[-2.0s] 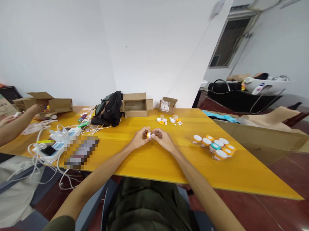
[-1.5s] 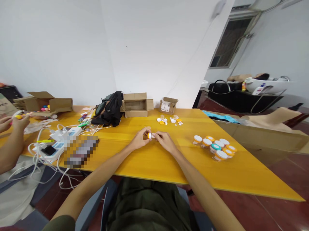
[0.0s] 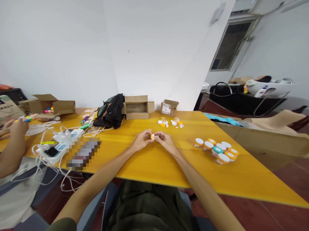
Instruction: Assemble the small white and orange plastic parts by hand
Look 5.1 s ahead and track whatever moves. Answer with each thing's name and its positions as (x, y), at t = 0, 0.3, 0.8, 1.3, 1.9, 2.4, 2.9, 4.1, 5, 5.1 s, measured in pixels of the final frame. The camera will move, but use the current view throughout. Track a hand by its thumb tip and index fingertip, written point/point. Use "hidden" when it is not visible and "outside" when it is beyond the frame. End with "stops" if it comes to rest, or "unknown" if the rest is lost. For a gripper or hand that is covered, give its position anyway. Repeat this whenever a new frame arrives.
left hand: (154, 141)/(152, 136) (154, 141)/(153, 136) (155, 140)/(154, 138) (153, 136)/(154, 138) (151, 133)/(152, 141) (150, 132)/(148, 144) (151, 132)/(149, 135) (151, 133)/(150, 132) (153, 136)/(152, 133) (153, 136)/(152, 133)
right hand: (152, 137)/(152, 136) (152, 137)/(151, 136) (152, 138)/(151, 136) (152, 138)/(150, 136) (152, 139)/(149, 135) (151, 141)/(147, 135) (151, 138)/(151, 129) (154, 133)/(154, 130) (152, 135)/(153, 133) (152, 135)/(153, 134)

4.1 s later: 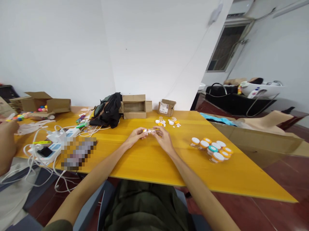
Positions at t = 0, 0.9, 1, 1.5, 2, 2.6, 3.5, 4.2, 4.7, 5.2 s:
left hand: (149, 133)/(148, 132) (150, 135)/(149, 133) (150, 136)/(149, 133) (151, 138)/(150, 133) stops
right hand: (151, 132)/(151, 129) (150, 134)/(150, 133) (150, 134)/(150, 134) (151, 132)/(152, 138) (152, 131)/(155, 144) (149, 135)/(151, 137) stops

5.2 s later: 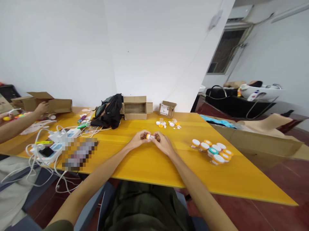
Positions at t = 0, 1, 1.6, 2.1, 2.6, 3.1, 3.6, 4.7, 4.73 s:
white and orange plastic assembly: (150, 137) (150, 138) (150, 138) (150, 139) (150, 139) (150, 139) (159, 143) hidden hidden
right hand: (149, 137)/(152, 138) (150, 138)/(150, 134) (150, 138)/(149, 133) (148, 140)/(149, 133) (149, 139)/(149, 134) (149, 141)/(148, 133) (159, 145)/(156, 141) (191, 146)/(190, 139) (191, 146)/(190, 139)

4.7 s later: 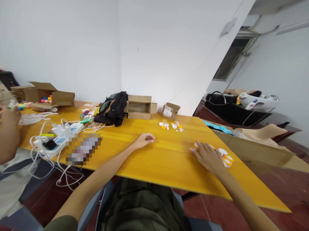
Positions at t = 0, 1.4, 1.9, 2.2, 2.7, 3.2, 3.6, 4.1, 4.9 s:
orange round plastic cap: (164, 127) hidden hidden hidden hidden (150, 139) (150, 140) (149, 141) (146, 140)
white round plastic disc: (161, 124) hidden (160, 125) (157, 127) (146, 131) hidden hidden hidden hidden
left hand: (155, 142)/(154, 141) (151, 136)/(150, 136) (151, 135)/(150, 135) (150, 134)/(149, 134) (146, 132)/(147, 130) (148, 135)/(150, 131) (148, 137)/(149, 134) (146, 140)/(151, 133) (143, 139)/(149, 129)
right hand: (192, 149)/(191, 142) (159, 121)/(161, 118) (157, 125)/(158, 122) (154, 127)/(154, 125) (145, 136)/(144, 132) (145, 142)/(146, 131) (151, 142)/(149, 138) (152, 142)/(150, 140) (155, 140)/(152, 139)

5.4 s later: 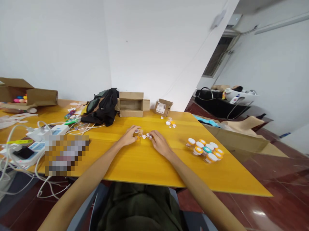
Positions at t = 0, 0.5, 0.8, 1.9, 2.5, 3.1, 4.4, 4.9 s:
left hand: (135, 137)/(142, 129) (137, 137)/(140, 137) (139, 139)/(140, 140) (139, 134)/(139, 137) (143, 140)/(144, 142) (138, 136)/(143, 130) (137, 138)/(138, 136) (137, 138)/(140, 136)
right hand: (150, 138)/(146, 136) (153, 136)/(149, 136) (152, 136)/(149, 137) (148, 139)/(146, 141) (152, 141)/(142, 139) (153, 141)/(145, 136) (154, 139)/(147, 136) (148, 141)/(145, 143)

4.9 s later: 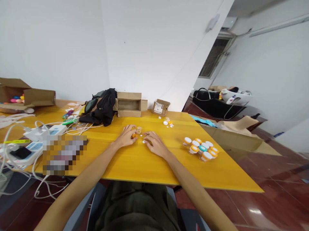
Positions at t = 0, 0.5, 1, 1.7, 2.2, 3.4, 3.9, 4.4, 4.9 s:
orange round plastic cap: (134, 136) (135, 136) (143, 139) (144, 143) stops
left hand: (135, 138)/(138, 136) (136, 137)/(138, 135) (144, 142)/(145, 140) (145, 147)/(146, 144) (145, 149)/(146, 147) (140, 139)/(143, 136) (141, 140)/(144, 137) (139, 140)/(141, 139) (137, 137)/(139, 139)
right hand: (146, 141)/(143, 142) (147, 140)/(143, 141) (149, 138)/(144, 138) (150, 138)/(145, 137) (150, 136)/(144, 134) (153, 136)/(148, 135) stops

